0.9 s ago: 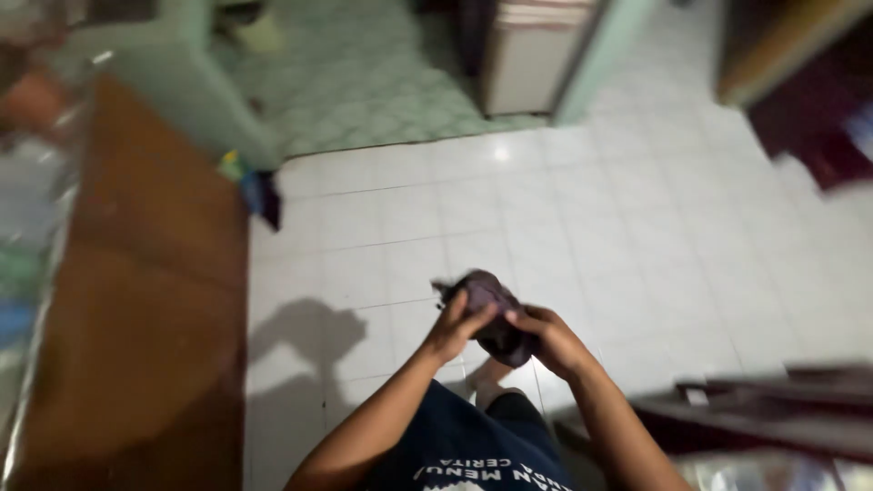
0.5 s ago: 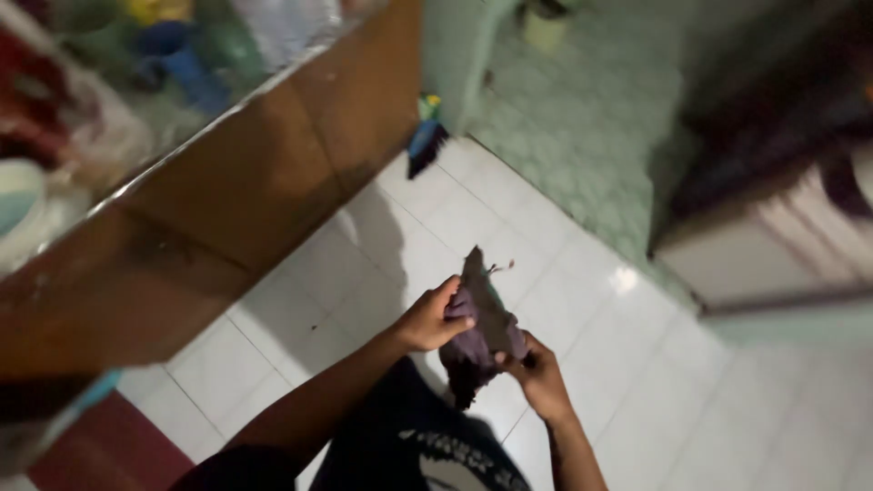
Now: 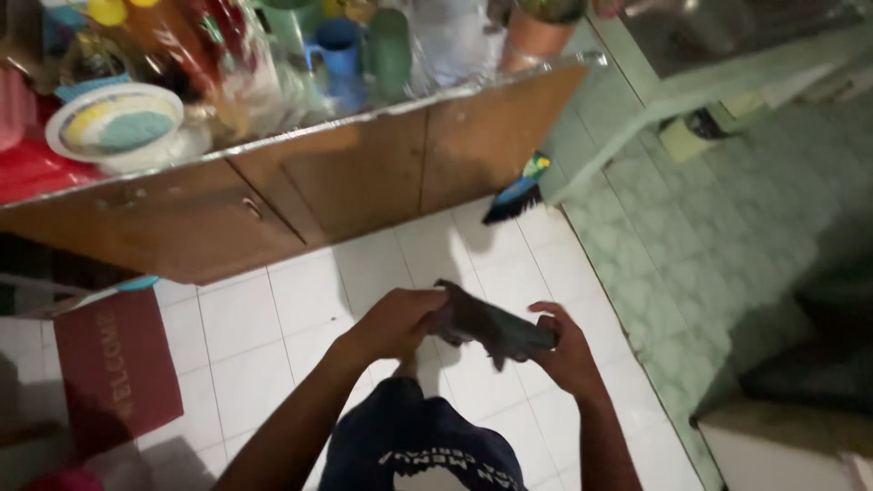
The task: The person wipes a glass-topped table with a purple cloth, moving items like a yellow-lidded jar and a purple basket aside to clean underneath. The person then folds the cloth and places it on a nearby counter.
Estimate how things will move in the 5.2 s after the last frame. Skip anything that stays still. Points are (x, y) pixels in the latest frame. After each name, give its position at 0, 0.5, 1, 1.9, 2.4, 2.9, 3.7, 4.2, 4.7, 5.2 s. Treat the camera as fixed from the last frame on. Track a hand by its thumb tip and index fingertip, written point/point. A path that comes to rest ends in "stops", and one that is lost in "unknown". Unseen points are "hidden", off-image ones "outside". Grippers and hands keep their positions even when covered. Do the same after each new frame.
purple cloth: (491, 325) (453, 171) (468, 34) (458, 31) (466, 30) (461, 64) (232, 95) (222, 74) (233, 63) (262, 75)
green plastic tumbler: (389, 52) (389, 52) (389, 52) (389, 52) (399, 39) (397, 24) (395, 34) stops
left hand: (441, 320)/(442, 308) (394, 135)/(399, 128) (435, 68)/(428, 18) (414, 144)/(409, 134) (420, 59)/(386, 57) (422, 56)/(399, 43) (266, 214)/(265, 215) (185, 240)/(183, 237) (190, 165)/(178, 158) (200, 171)/(197, 170)
right hand: (526, 348)/(530, 319) (515, 167)/(506, 164) (511, 70)/(510, 34) (476, 57)/(463, 37) (451, 61)/(456, 29) (462, 90)/(451, 79) (234, 122)/(206, 95) (228, 111)/(212, 92) (242, 93)/(220, 78) (217, 86)/(223, 48)

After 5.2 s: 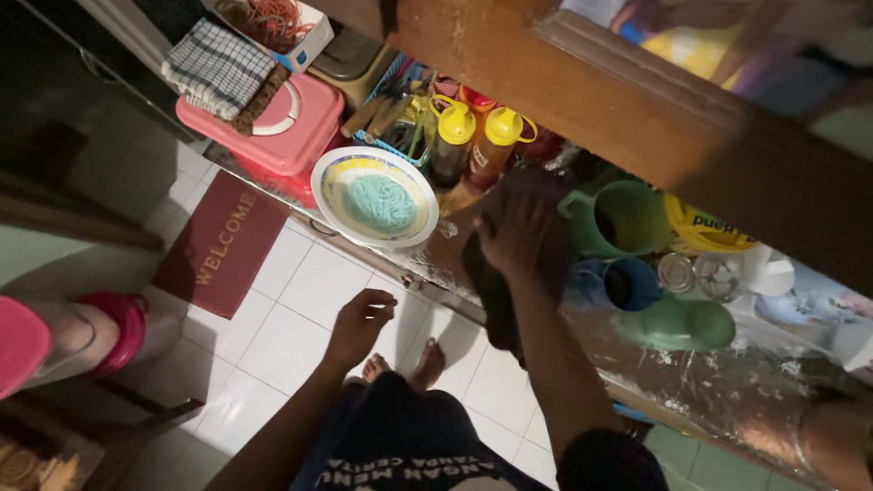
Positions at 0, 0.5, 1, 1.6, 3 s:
purple cloth: (521, 245) (498, 263) (361, 257) (193, 163) outside
left hand: (390, 311)/(390, 300) (346, 305)/(348, 299) (224, 328)/(227, 319) (146, 385)/(150, 380) outside
right hand: (476, 222)/(514, 192) (476, 312)/(482, 262) (365, 280)/(346, 253) (210, 186)/(178, 143) outside

